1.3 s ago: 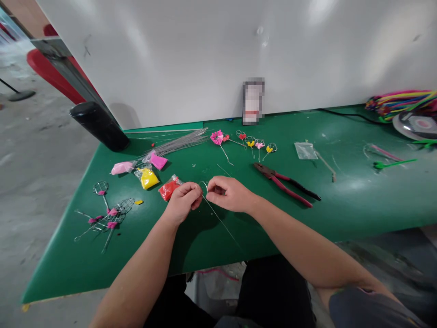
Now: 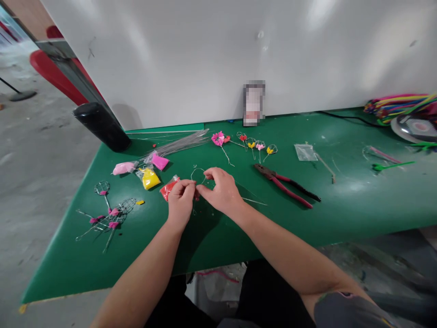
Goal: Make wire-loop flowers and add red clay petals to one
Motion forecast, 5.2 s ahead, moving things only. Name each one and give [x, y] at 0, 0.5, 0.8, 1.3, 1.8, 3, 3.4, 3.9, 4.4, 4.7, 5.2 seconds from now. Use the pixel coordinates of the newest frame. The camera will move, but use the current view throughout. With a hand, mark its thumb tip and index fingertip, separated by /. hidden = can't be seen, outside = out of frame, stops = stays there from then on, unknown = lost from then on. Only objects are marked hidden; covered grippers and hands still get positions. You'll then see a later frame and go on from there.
right hand: [199, 187]/[203, 178] [195, 196]/[194, 197] [194, 186]/[196, 185] [198, 182]/[201, 184] [202, 181]/[202, 184] [203, 182]/[203, 185] stops

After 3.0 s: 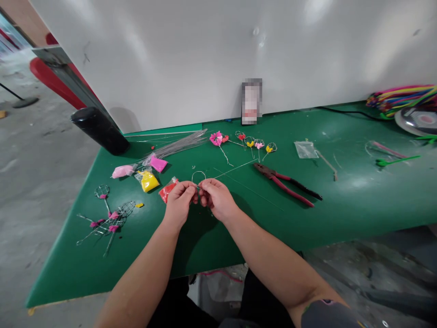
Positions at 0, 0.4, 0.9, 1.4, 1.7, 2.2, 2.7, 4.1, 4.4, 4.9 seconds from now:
left hand: [195, 188]/[195, 189] [197, 187]/[195, 189] [195, 187]/[195, 185] [197, 188]/[196, 185] [195, 188]/[195, 186] [197, 189]/[196, 187] [199, 189]/[197, 191] [196, 197]/[194, 198] [195, 191]/[192, 193] [194, 196]/[194, 195]
right hand: [201, 184]/[201, 186] [200, 186]/[201, 189] [201, 184]/[200, 188] [199, 186]/[199, 190] [198, 187]/[200, 191] [199, 185]/[200, 189] [198, 186]/[199, 190] [197, 193]/[199, 196] [194, 188]/[197, 194] [197, 190]/[198, 194]

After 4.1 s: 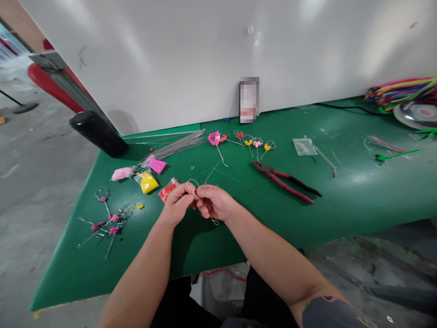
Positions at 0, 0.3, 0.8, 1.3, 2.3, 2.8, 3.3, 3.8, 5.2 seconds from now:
left hand: [194, 197]/[193, 198] [194, 191]/[191, 193] [193, 196]/[193, 196] [194, 192]/[195, 194] [193, 190]/[196, 191] [195, 190]/[195, 190] [193, 190]/[193, 192] [193, 192]/[196, 194] [193, 188]/[195, 189]

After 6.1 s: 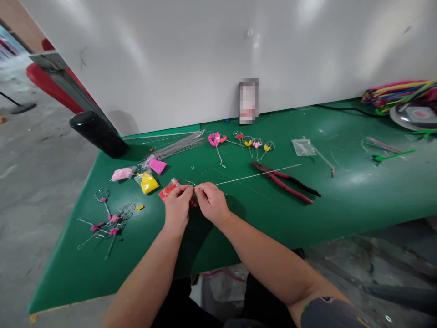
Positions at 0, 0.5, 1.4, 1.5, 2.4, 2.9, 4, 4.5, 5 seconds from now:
left hand: [195, 187]/[192, 189] [193, 187]/[192, 191] [194, 187]/[192, 191] [194, 187]/[192, 190] [194, 190]/[194, 190] [193, 193]/[191, 197] [190, 196]/[192, 202] [192, 195]/[192, 204] [193, 192]/[196, 192]

